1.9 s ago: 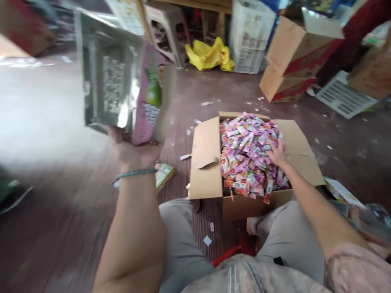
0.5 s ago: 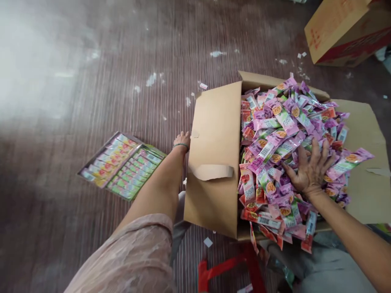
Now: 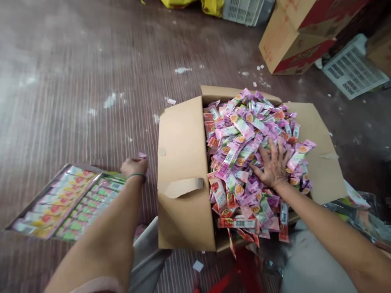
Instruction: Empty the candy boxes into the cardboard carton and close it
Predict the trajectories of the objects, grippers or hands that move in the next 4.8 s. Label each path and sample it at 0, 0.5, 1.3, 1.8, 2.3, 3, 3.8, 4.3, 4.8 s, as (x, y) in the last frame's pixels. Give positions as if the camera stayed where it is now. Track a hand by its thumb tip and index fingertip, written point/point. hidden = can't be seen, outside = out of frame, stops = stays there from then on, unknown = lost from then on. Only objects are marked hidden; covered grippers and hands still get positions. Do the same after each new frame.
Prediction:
brown cardboard carton: (247, 171) (247, 171) (247, 171) (247, 171) (247, 171) (247, 171) (247, 171) (247, 171) (261, 189)
heap of pink candy packets: (254, 163) (260, 173) (248, 169) (250, 166) (234, 166) (253, 156) (266, 161) (256, 146) (256, 146)
left hand: (146, 161)/(141, 162) (251, 138)/(247, 114) (248, 129)/(241, 114) (247, 121)/(239, 109) (247, 119)/(238, 107) (262, 204)/(259, 178) (250, 234)/(244, 208) (232, 242)/(225, 243) (249, 265)/(238, 261)
right hand: (251, 164)/(257, 146) (257, 160)/(259, 142) (241, 114)/(238, 113) (261, 139)/(255, 122) (252, 141)/(253, 126) (264, 180)/(262, 165) (268, 217)/(267, 211) (295, 249)/(286, 221) (280, 279)/(277, 283)

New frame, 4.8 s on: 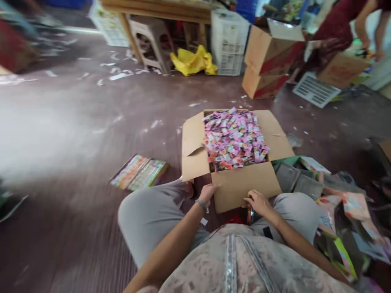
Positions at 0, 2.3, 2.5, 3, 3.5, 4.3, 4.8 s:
brown cardboard carton: (236, 155) (229, 145) (228, 148) (224, 147) (232, 144) (225, 146) (217, 146)
left hand: (225, 184)/(220, 185) (221, 164)/(219, 150) (220, 163)/(218, 152) (228, 138)/(223, 129) (230, 140)/(223, 130) (224, 137)/(214, 126) unknown
right hand: (246, 198)/(246, 202) (250, 96)/(245, 106) (248, 103)/(245, 116) (238, 125)/(238, 122) (281, 132)/(279, 137) (237, 148)/(238, 138) (234, 146)/(236, 137)

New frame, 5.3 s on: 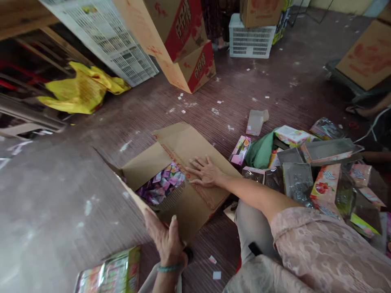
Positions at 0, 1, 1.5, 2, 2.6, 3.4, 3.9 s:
brown cardboard carton: (171, 183) (181, 169) (187, 164) (167, 166) (168, 175) stops
left hand: (173, 216)/(146, 209) (212, 213)/(199, 193) unknown
right hand: (189, 183)/(185, 169) (209, 179)/(219, 161) (204, 176)/(214, 160) (191, 172)/(206, 159) (193, 182)/(201, 165) (191, 189)/(200, 167) (192, 188)/(201, 166)

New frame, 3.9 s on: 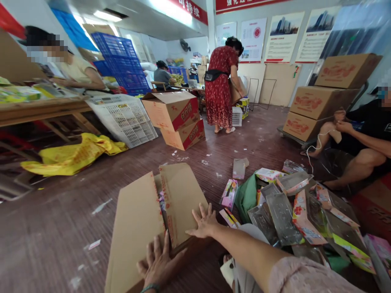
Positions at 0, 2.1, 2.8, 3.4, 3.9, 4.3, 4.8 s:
brown cardboard carton: (160, 221) (153, 228) (153, 228) (153, 234) (149, 238) stops
left hand: (180, 247)/(166, 235) (120, 265)/(119, 264) (127, 265)/(118, 270) (114, 272)/(104, 270) (100, 279)/(98, 273) (96, 284)/(88, 285) (107, 275)/(90, 280)

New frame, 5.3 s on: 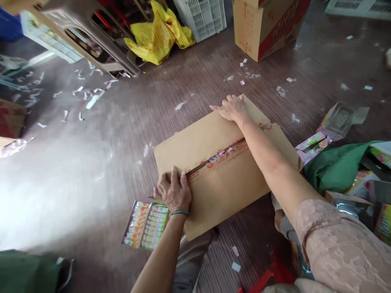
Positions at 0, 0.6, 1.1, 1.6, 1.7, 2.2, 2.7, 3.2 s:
left hand: (181, 174)/(174, 169) (183, 173)/(175, 167) (176, 175)/(170, 169) (176, 167)/(172, 175) stops
right hand: (211, 103)/(222, 104) (209, 110)/(218, 109) (209, 107)/(217, 111) (215, 115)/(222, 110) (226, 126)/(228, 116) (255, 131)/(256, 122) (263, 126)/(272, 121) (264, 126)/(271, 117)

